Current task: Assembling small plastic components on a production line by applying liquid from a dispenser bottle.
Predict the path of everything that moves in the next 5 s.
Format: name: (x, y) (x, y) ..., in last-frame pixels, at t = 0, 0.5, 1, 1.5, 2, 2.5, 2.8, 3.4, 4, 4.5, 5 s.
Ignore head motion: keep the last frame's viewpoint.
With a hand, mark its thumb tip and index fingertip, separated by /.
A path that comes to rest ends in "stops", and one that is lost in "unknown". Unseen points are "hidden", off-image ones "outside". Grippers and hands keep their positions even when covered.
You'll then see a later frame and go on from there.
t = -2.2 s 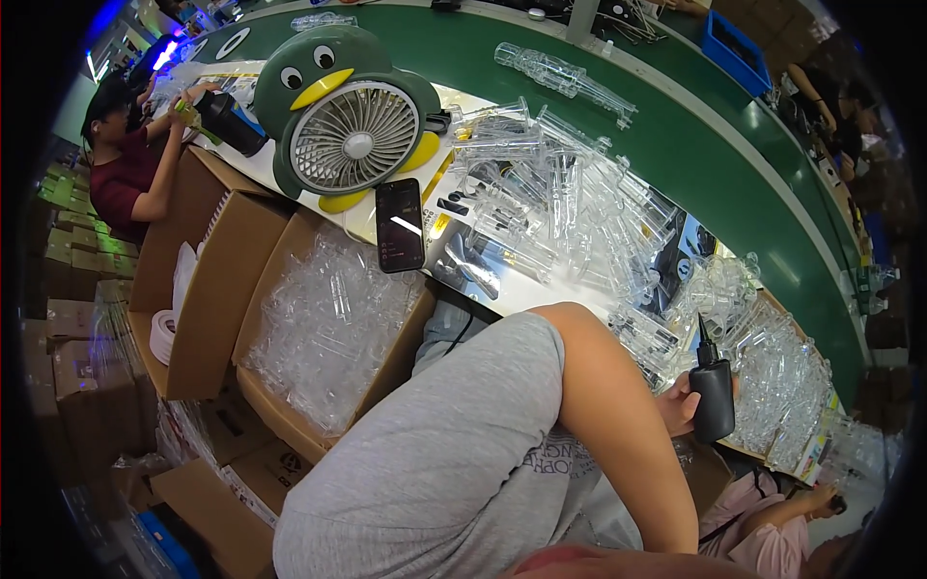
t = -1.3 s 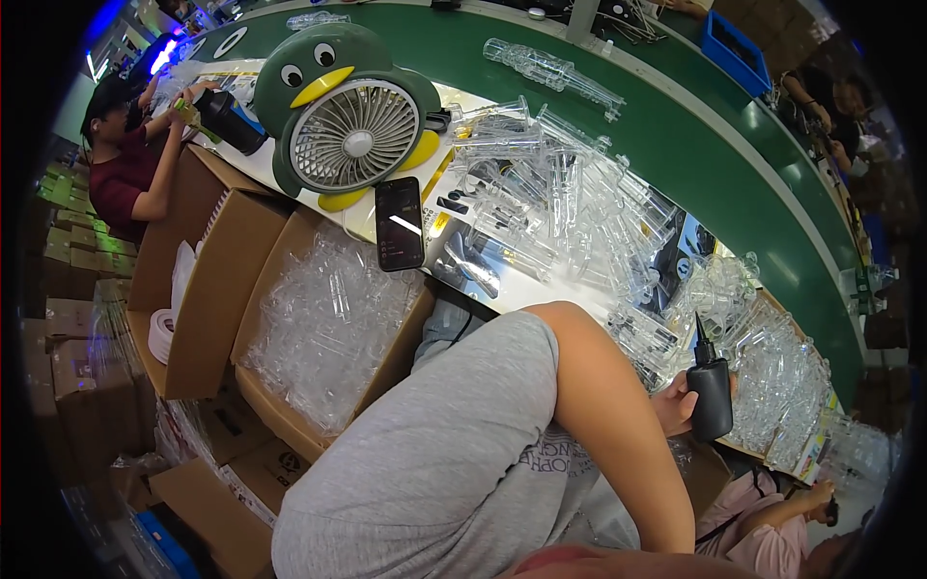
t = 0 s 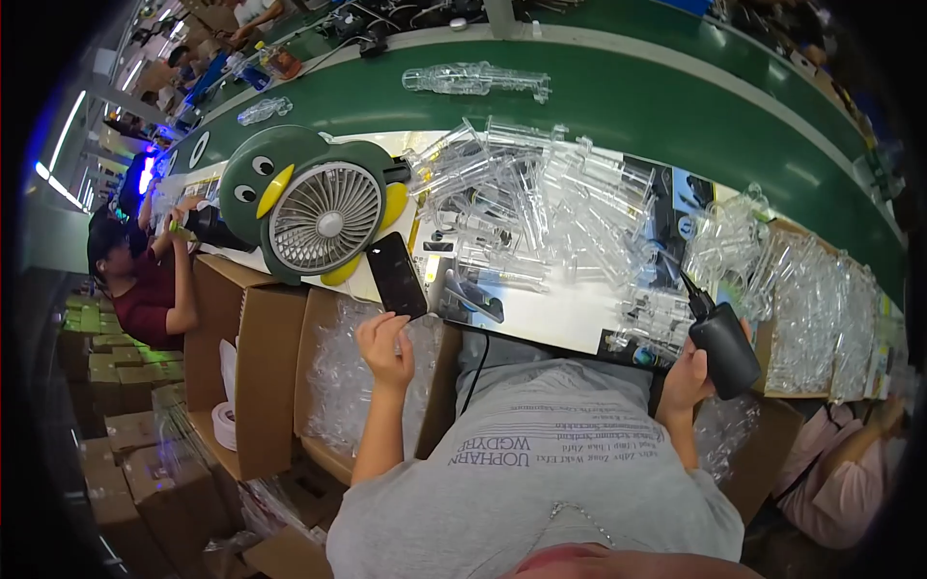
black dispenser bottle: (723, 347) (716, 350) (715, 342) (709, 342) (705, 338) (704, 336) (704, 337) (702, 341) (708, 358) (709, 327) (709, 343)
clear plastic funnel-shaped part: hidden hidden hidden hidden hidden hidden hidden hidden (460, 154) (420, 226) (507, 272)
left hand: (401, 331)/(406, 323) (403, 325)/(407, 312) (390, 319)/(393, 308) (394, 320)/(400, 309) (382, 323)/(384, 311) (392, 325)/(395, 308) (394, 322)/(399, 307) (400, 304)/(393, 284) (457, 190)/(455, 163) (450, 254)/(407, 193) (535, 324)/(509, 245)
right hand: (702, 351)/(742, 319) (689, 355)/(727, 322) (692, 347)/(731, 316) (682, 346)/(721, 315) (685, 340)/(717, 308) (687, 337)/(720, 309) (686, 337)/(719, 310) (682, 341)/(714, 310) (691, 353)/(724, 330) (692, 332)/(719, 286) (699, 353)/(715, 291)

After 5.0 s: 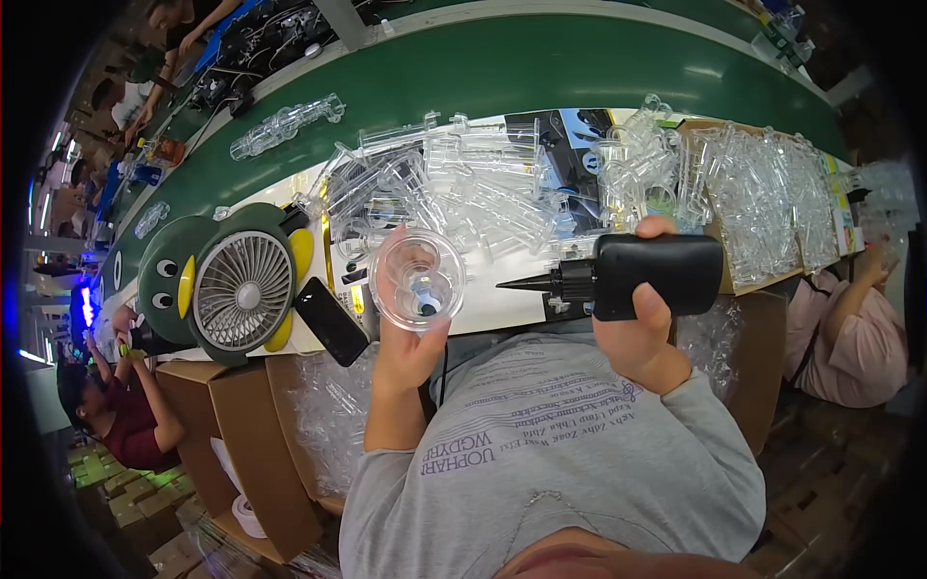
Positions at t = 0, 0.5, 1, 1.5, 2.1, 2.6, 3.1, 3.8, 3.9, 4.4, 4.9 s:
black dispenser bottle: (649, 276) (611, 312) (613, 320) (609, 320) (615, 317) (619, 310) (617, 304) (597, 292) (599, 293) (617, 290) (614, 286)
clear plastic funnel-shaped part: (417, 279) (410, 296) (412, 312) (417, 316) (416, 322) (415, 334) (419, 327) (425, 339) stops
left hand: (465, 319)/(410, 252) (456, 299)/(408, 273) (459, 294)/(406, 278) (461, 295)/(390, 288) (456, 296)/(391, 285) (469, 308)/(380, 307) (464, 324)/(401, 283) (456, 327)/(407, 285) (449, 324)/(412, 282) (454, 322)/(419, 289) (434, 350)/(393, 297)
right hand: (640, 292)/(638, 219) (577, 336)/(579, 267) (581, 345)/(589, 277) (577, 345)/(586, 280) (582, 340)/(587, 276) (588, 330)/(595, 268) (588, 321)/(590, 261) (578, 315)/(558, 259) (582, 314)/(564, 259) (598, 308)/(585, 250) (594, 304)/(581, 247)

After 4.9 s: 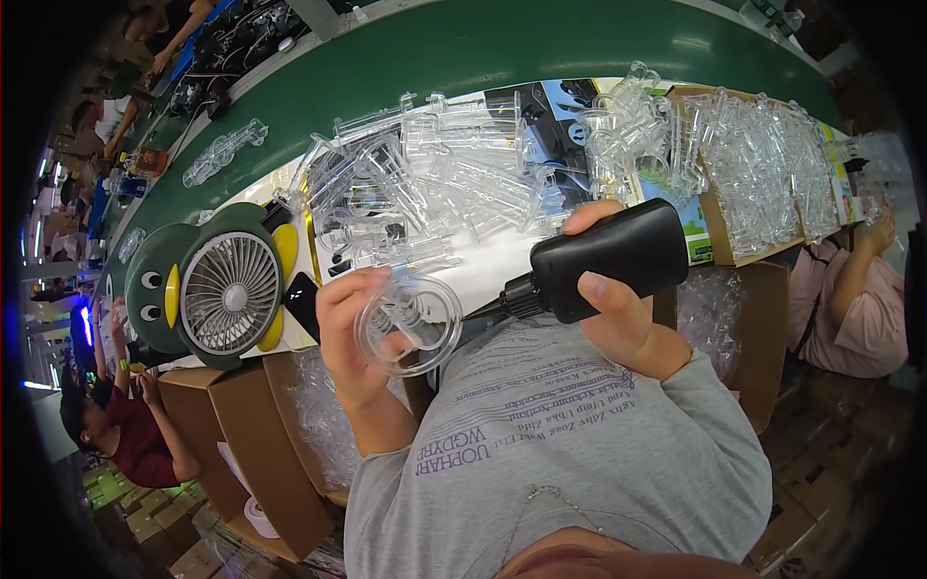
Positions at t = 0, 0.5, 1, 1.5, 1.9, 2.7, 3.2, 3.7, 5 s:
black dispenser bottle: (604, 262) (586, 261) (586, 250) (602, 265) (688, 298) (729, 243) (696, 233) (701, 218) (699, 221)
clear plastic funnel-shaped part: (408, 321) (412, 323) (415, 341) (421, 354) (373, 338) (430, 303) (448, 306) (456, 303) (542, 330)
left hand: (418, 340)/(373, 287) (401, 330)/(382, 273) (404, 340)/(396, 285) (399, 352)/(408, 299) (350, 352)/(340, 270) (418, 309)/(414, 241) (442, 313)/(434, 244) (449, 311)/(444, 246) (408, 331)/(408, 338)
right hand: (583, 282)/(567, 221) (568, 281)/(542, 225) (580, 265)/(549, 212) (589, 281)/(562, 222) (630, 303)/(655, 241) (704, 244)/(715, 231) (670, 233)/(691, 239) (674, 232)/(698, 227) (534, 344)/(512, 322)

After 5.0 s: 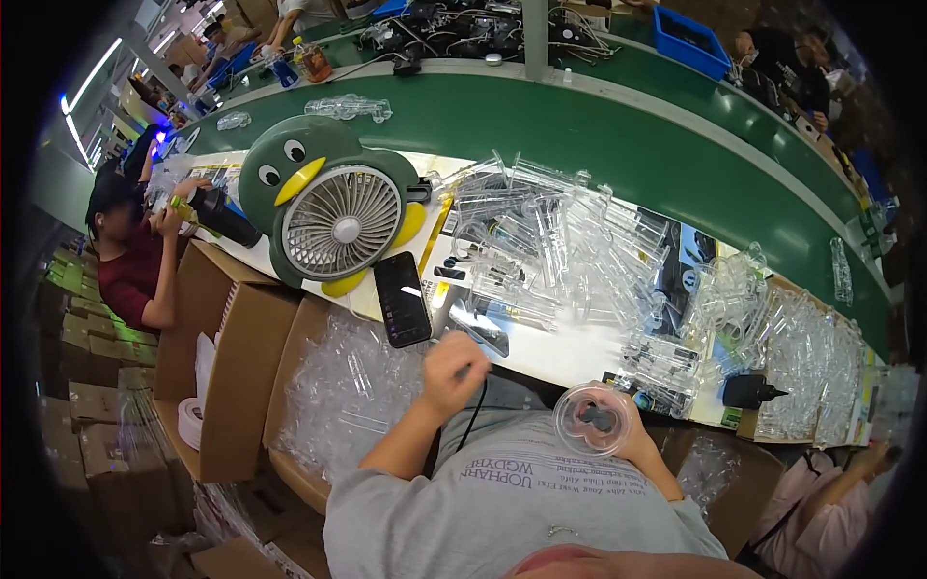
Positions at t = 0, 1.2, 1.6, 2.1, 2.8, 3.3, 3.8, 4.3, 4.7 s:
clear plastic funnel-shaped part: (592, 420) (595, 407) (569, 376) stops
left hand: (485, 360)/(480, 365) (474, 357)/(473, 347) (396, 346)/(396, 337) (404, 340)/(401, 327) (389, 346)/(389, 334) (382, 321)/(381, 308) (380, 352)/(383, 337) (386, 351)/(393, 335) (387, 349)/(392, 336)
right hand: (579, 428)/(574, 401) (567, 418)/(566, 397) (548, 391)/(552, 367) stops

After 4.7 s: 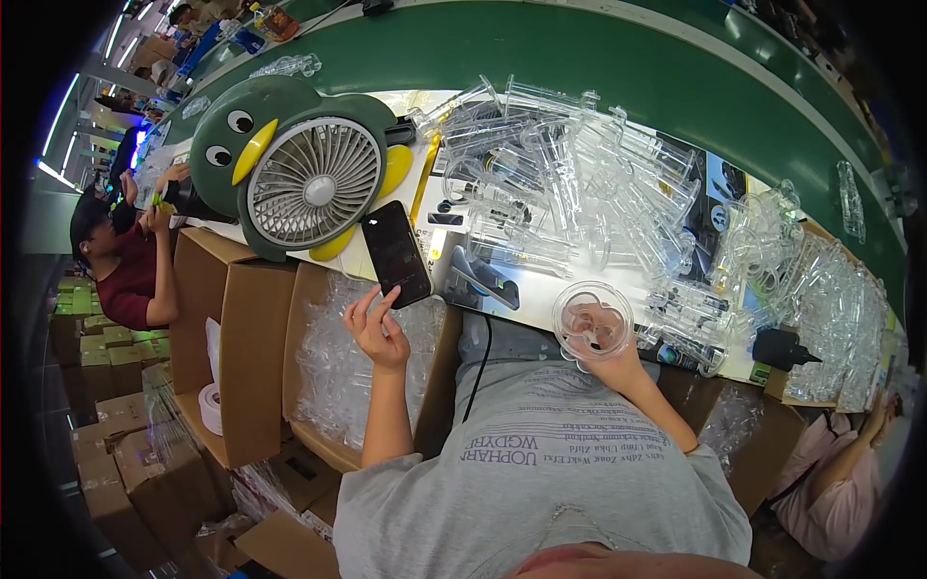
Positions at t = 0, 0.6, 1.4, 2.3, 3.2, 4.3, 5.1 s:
clear plastic funnel-shaped part: (592, 321) (592, 321) (593, 322) (592, 322) (592, 321) (591, 322) (630, 352)
left hand: (385, 312)/(389, 296) (385, 300)/(382, 286) (385, 295)/(382, 281) (383, 309)/(386, 294) (385, 306)/(388, 290) (378, 303)/(375, 291) (526, 287)/(529, 295)
right hand: (573, 344)/(571, 319) (572, 342)/(572, 325) (572, 342)/(575, 327) (571, 342)/(580, 336) (574, 343)/(573, 324) (571, 343)/(571, 323) (595, 393)/(607, 338)

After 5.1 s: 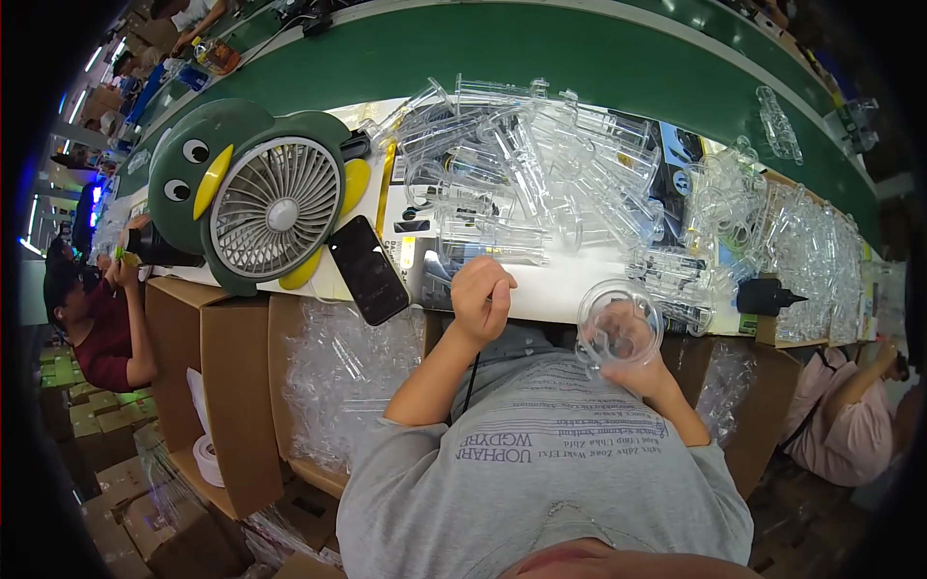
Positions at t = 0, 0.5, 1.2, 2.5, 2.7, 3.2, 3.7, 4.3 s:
clear plastic funnel-shaped part: (618, 327) (556, 316) (562, 314) (571, 325) (610, 351) (822, 128) (800, 127) (779, 6)
long clear plastic housing: (778, 124) (778, 124) (778, 124) (778, 124) (778, 124) (778, 124) (760, 114) (742, 14)
left hand: (504, 281)/(508, 289) (358, 339)/(355, 324) (366, 330)/(368, 313) (361, 337)/(359, 323) (457, 334)/(456, 312) (500, 306)/(503, 307) (503, 306)/(507, 310) (488, 296)/(488, 304)
right hand: (592, 373)/(594, 317) (558, 358)/(556, 303) (561, 356)/(561, 302) (567, 364)/(564, 310) (596, 390)/(588, 324) (815, 124)/(801, 119) (782, 102)/(777, 110) (755, 1)/(757, 18)

